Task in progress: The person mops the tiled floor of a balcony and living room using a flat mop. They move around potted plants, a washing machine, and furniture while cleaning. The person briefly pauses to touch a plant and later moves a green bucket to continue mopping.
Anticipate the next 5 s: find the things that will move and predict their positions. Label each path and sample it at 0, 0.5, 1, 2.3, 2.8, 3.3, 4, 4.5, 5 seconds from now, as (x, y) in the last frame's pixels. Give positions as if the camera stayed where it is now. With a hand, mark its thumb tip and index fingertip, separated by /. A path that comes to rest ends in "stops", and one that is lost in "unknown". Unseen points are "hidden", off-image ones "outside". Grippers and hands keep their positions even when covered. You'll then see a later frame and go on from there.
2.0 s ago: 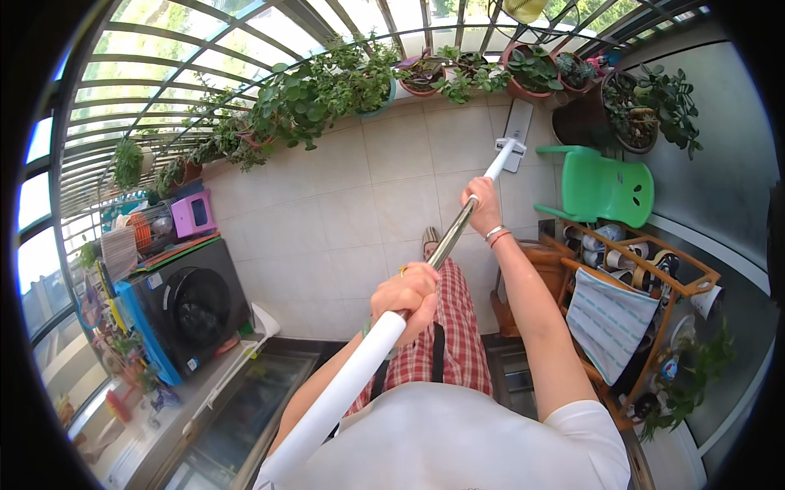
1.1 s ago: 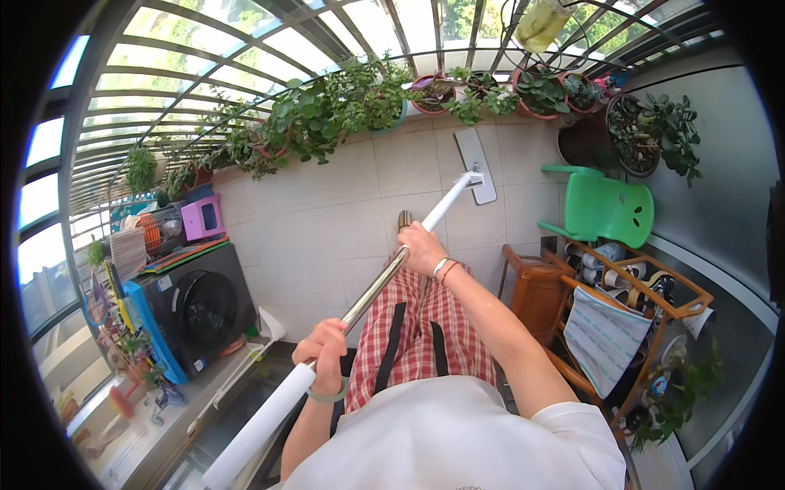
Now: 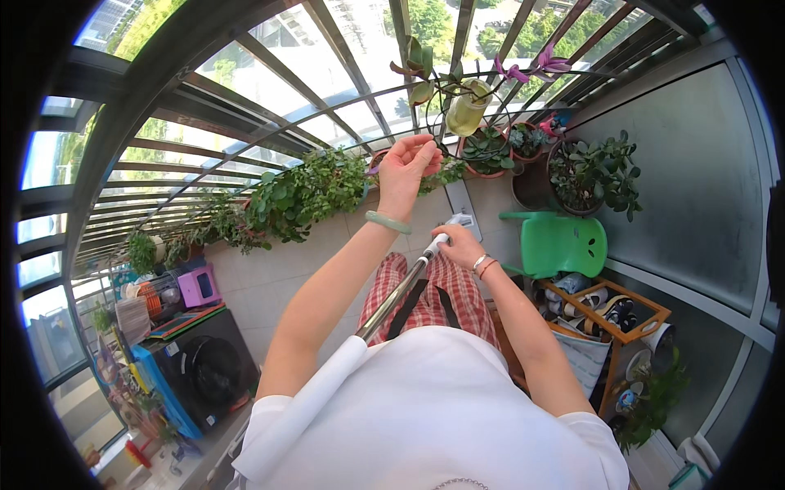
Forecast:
flat mop with white and steel handle: (411, 277) (419, 262) (419, 262) (419, 262) (419, 262) (419, 262) (395, 278) (407, 300) (424, 277)
left hand: (431, 143)/(431, 138) (447, 106)/(436, 106) (446, 94)/(438, 98) (448, 87)/(442, 84) (446, 82)/(441, 78) (437, 97)/(431, 95) (414, 263)/(437, 246) (428, 287)/(431, 278) (443, 287)/(441, 271)
right hand: (440, 242)/(435, 232) (500, 104)/(506, 100) (494, 100)/(502, 96) (494, 96)/(495, 90) (492, 97)/(494, 93) (487, 141)/(488, 135) (421, 244)/(423, 241) (425, 247)/(431, 250) (440, 234)/(450, 233)

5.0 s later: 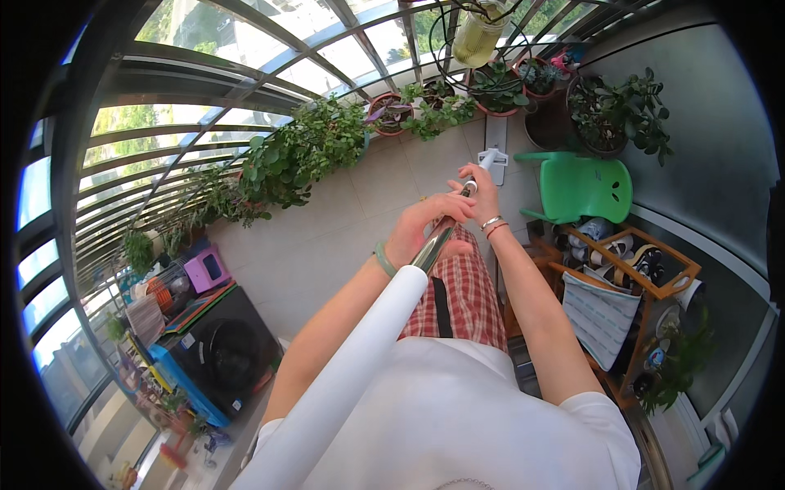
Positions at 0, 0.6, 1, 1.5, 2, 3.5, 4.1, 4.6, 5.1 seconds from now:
flat mop with white and steel handle: (442, 233) (309, 286) (292, 296) (352, 264) (267, 333) (279, 352) (357, 297) (269, 330) (280, 373)
left hand: (471, 247)/(466, 227) (288, 320)/(286, 334) (272, 331)/(272, 342) (344, 287)/(336, 300) (244, 369)/(249, 378) (258, 387)/(259, 396) (333, 348)/(322, 327) (245, 378)/(245, 388) (253, 427)/(262, 432)
right hand: (455, 181)/(465, 180) (330, 264)/(331, 263) (320, 278)/(321, 277) (385, 235)/(388, 235) (289, 321)/(292, 321) (295, 337)/(297, 336) (401, 241)/(410, 244) (309, 292)/(310, 292) (315, 338)/(315, 338)

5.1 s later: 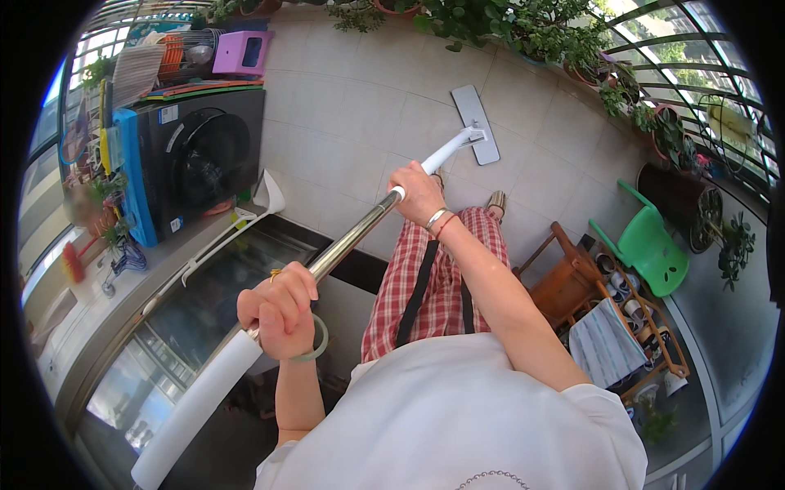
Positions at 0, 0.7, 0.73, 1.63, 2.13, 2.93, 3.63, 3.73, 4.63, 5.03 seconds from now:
flat mop with white and steel handle: (378, 213) (360, 239) (346, 243) (448, 190) (283, 159) (247, 243) (218, 125) (194, 126) (197, 190) (219, 268)
left hand: (263, 307)/(269, 322) (280, 317)/(275, 338) (273, 325)/(269, 344) (402, 219)/(376, 236) (213, 213)/(210, 229) (183, 306)/(191, 316) (152, 144)/(148, 160) (132, 152)/(129, 167) (161, 241)/(163, 252) (181, 319)/(184, 330)
right hand: (391, 192)/(393, 192) (375, 203)/(383, 205) (364, 212)/(372, 210) (477, 165)/(484, 170) (328, 131)/(330, 132) (294, 213)/(296, 210) (274, 106)/(278, 106) (245, 108)/(248, 108) (229, 172)/(229, 170) (252, 251)/(256, 248)

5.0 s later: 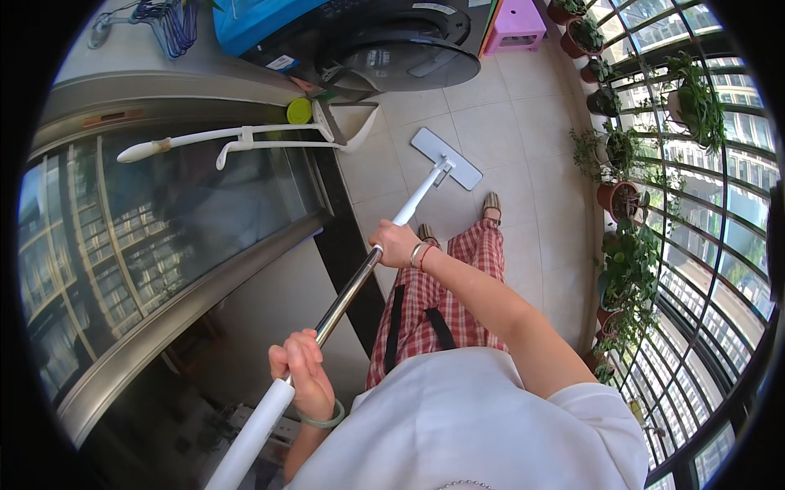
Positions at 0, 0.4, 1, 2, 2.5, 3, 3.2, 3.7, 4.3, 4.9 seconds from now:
flat mop with white and steel handle: (367, 267) (404, 218) (365, 196) (330, 264) (340, 258) (354, 200) (478, 187) (511, 255) (459, 246) (446, 213)
white broom and dustpan set: (264, 136) (264, 136) (264, 136) (264, 136) (264, 136) (264, 136) (264, 136) (264, 136) (275, 148) (273, 224)
left hand: (298, 339)/(300, 364) (335, 297)/(331, 323) (292, 251)/(289, 278) (253, 353)/(267, 369) (277, 334)/(289, 352) (306, 199)/(302, 218) (564, 225)/(534, 201) (332, 155)/(339, 157) (275, 146)/(279, 151) (269, 224)/(280, 226)
right hand: (378, 248)/(383, 248) (416, 197)/(419, 197) (386, 175)/(387, 175) (357, 242)/(361, 242) (361, 241)/(363, 240) (381, 187)/(381, 182) (446, 185)/(443, 189) (457, 236)/(458, 234) (424, 215)/(429, 208) (398, 184)/(402, 183)

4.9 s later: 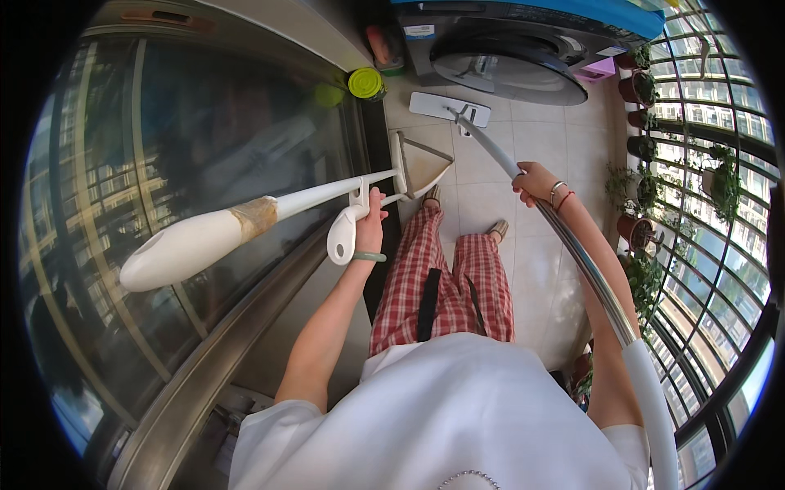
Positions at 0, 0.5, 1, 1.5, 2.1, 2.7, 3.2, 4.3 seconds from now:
flat mop with white and steel handle: (552, 218) (522, 190) (532, 257) (521, 266) (508, 263) (511, 264) (496, 261) (511, 132)
white broom and dustpan set: (356, 187) (352, 202) (346, 164) (360, 131) (398, 126) (400, 117) (390, 122) (382, 96)
left hand: (375, 188)/(381, 193) (374, 200)/(380, 211) (360, 167)/(366, 179) (373, 135)/(376, 146) (413, 127)/(420, 135) (411, 115)/(409, 119) (413, 134)/(395, 124) (478, 188)/(485, 166)
right hand: (515, 181)/(514, 181) (483, 155)/(479, 151) (498, 219)/(496, 218) (490, 228)/(489, 224) (446, 208)/(455, 200) (462, 197)/(462, 176) (431, 178)/(428, 150) (466, 155)/(464, 144)

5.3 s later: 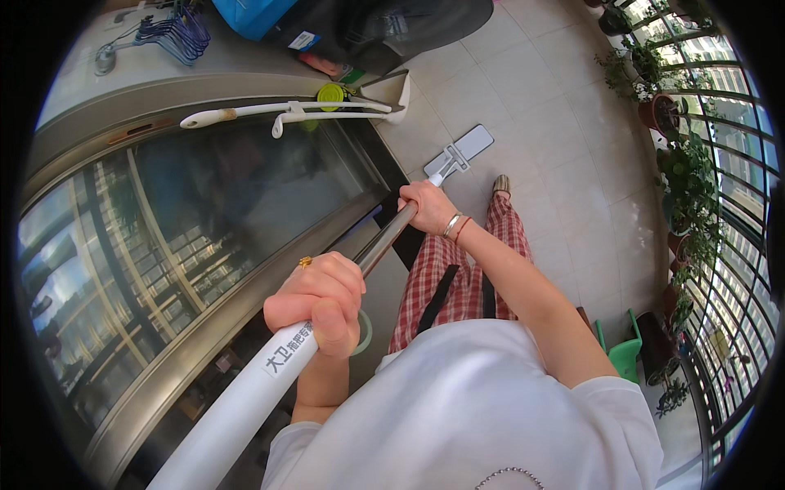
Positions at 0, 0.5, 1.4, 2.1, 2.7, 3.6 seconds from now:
flat mop with white and steel handle: (395, 229) (414, 152) (524, 153) (588, 137) (621, 242) (651, 284)
left hand: (317, 307)/(310, 300) (367, 289)/(360, 257) (629, 372)/(547, 315) (659, 265)/(642, 254) (643, 358)/(644, 352) (663, 392)/(669, 356)
right hand: (401, 203)/(403, 204) (410, 136)/(412, 137) (478, 143)/(478, 145) (541, 111)/(544, 114) (589, 192)/(589, 204) (624, 233)/(620, 246)

